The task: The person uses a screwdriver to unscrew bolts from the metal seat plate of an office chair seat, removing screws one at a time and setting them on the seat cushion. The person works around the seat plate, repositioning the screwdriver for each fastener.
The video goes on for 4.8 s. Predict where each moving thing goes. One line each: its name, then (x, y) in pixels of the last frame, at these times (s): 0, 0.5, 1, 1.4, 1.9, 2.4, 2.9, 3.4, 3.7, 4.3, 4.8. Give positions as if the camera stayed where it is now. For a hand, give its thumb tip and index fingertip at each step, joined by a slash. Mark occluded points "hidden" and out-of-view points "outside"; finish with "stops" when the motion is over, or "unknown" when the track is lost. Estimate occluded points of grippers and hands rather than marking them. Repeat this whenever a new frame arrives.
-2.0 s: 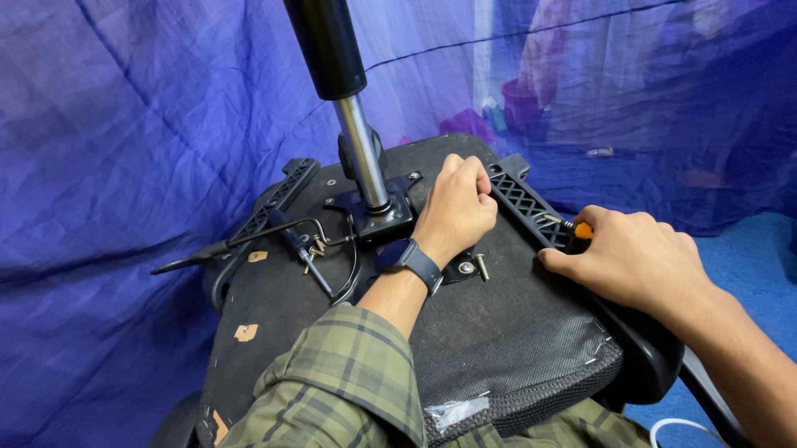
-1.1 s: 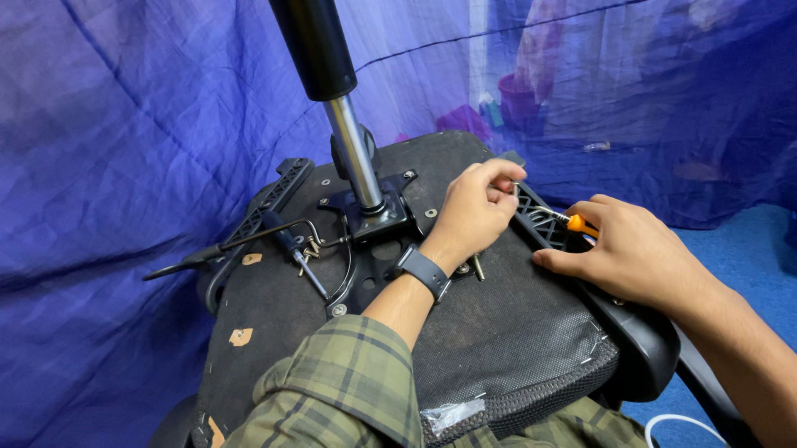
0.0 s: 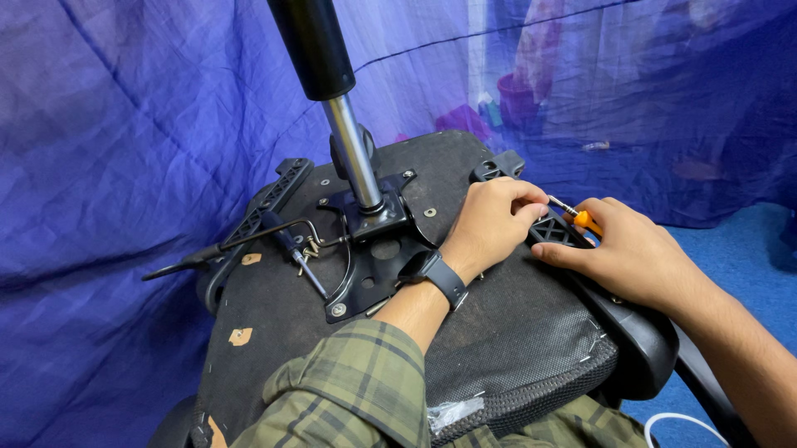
orange and black screwdriver: (582, 218) (579, 221) (582, 218) (579, 217) (582, 215) (581, 205) (582, 151) (556, 159) stops
right hand: (535, 250)/(585, 236) (540, 256)/(571, 222) (550, 253)/(587, 241) (549, 255)/(583, 235) (544, 245)/(586, 237) (582, 223)/(580, 190) (572, 147)/(592, 106) (557, 165)/(528, 125) (545, 151)/(521, 135) (561, 144)/(520, 120) (542, 147)/(533, 134)

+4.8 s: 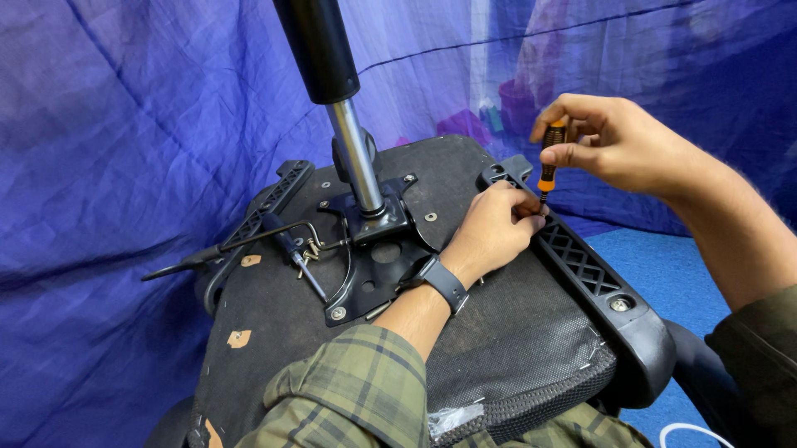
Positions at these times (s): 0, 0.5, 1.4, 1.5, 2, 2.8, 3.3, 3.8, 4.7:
left hand: (540, 219)/(542, 213) (543, 222)/(545, 209) (543, 219)/(542, 210) (542, 219)/(537, 214) (542, 221)/(538, 212) (507, 184)/(499, 185) (503, 191)/(491, 195) (499, 191)/(501, 188) (531, 226)/(535, 219)
right hand: (539, 154)/(530, 141) (527, 166)/(530, 153) (527, 147)/(535, 140) (534, 149)/(520, 147) (557, 120)/(519, 153) (574, 114)/(549, 130) (565, 115)/(534, 137) (563, 111)/(528, 135) (532, 130)/(532, 134)

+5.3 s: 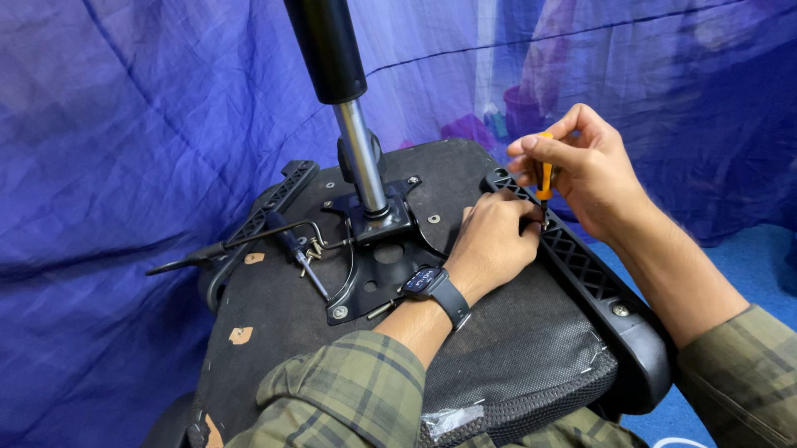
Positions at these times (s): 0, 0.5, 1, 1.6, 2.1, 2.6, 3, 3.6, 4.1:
right hand: (534, 136)/(551, 133) (535, 144)/(524, 147) (567, 123)/(548, 140) (557, 130)/(536, 149) (559, 125)/(531, 147) (558, 122)/(531, 143) (546, 130)/(546, 136) (566, 123)/(552, 130) (539, 141)/(561, 134)

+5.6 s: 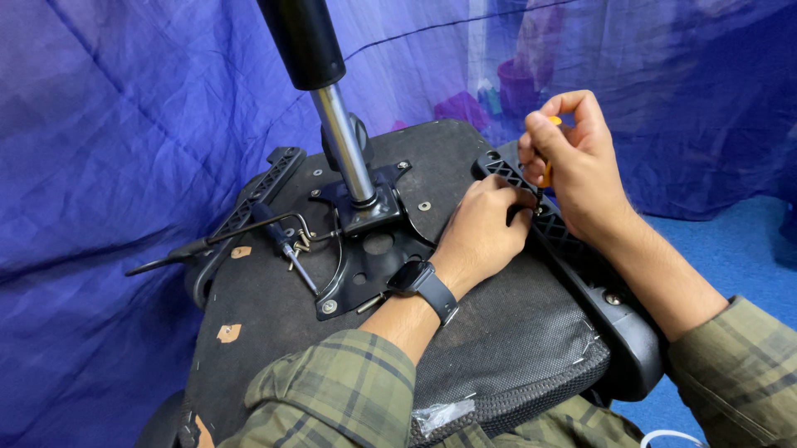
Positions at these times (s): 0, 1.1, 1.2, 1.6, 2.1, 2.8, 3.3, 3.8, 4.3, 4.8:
right hand: (532, 117)/(543, 114) (547, 123)/(526, 137) (541, 120)/(539, 130) (553, 114)/(521, 129) (538, 121)/(538, 124) (549, 121)/(535, 127) (551, 121)/(533, 130) (544, 120)/(535, 129) (554, 117)/(529, 138) (535, 124)/(541, 127)

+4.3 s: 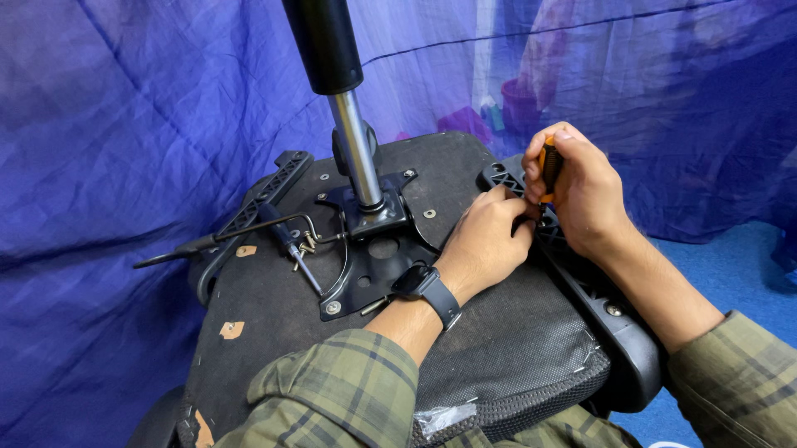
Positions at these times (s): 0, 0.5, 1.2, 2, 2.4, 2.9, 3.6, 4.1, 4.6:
right hand: (560, 130)/(534, 149) (542, 135)/(547, 138) (562, 137)/(553, 136) (539, 141)/(549, 143) (559, 134)/(537, 146) (554, 131)/(550, 137) (537, 149)/(550, 144) (552, 141)/(545, 144) (556, 134)/(542, 140)

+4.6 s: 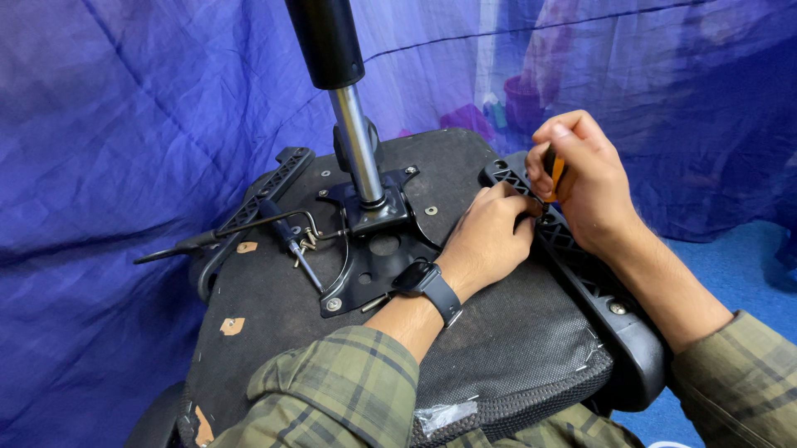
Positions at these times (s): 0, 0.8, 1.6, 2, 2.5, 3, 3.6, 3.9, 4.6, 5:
orange and black screwdriver: (554, 172) (549, 171) (508, 171) (470, 200) (469, 203) (468, 201) (466, 193) (434, 216) (436, 219) (506, 147)
long silver bolt: hidden hidden (394, 273) (394, 273) (394, 273) (394, 273) (394, 273) (394, 273) (416, 233) hidden
short silver screw: (308, 241) (308, 241) hidden hidden hidden (302, 244) (312, 245) (344, 265) hidden hidden
left hand: (528, 221)/(538, 214) (491, 182)/(499, 180) (434, 178)/(447, 175) (336, 224)/(342, 230) (296, 243)/(296, 228) (307, 246)/(301, 243) (296, 240)/(285, 242) (332, 260)/(322, 259) (313, 251)/(310, 253) (323, 240)/(315, 250)
right hand: (560, 130)/(546, 137) (540, 139)/(538, 135) (486, 182)/(483, 174) (463, 223)/(465, 203) (460, 225)/(467, 207) (455, 218)/(466, 207) (448, 208)/(457, 200) (418, 234)/(418, 223) (420, 236)/(415, 220) (482, 159)/(481, 146)

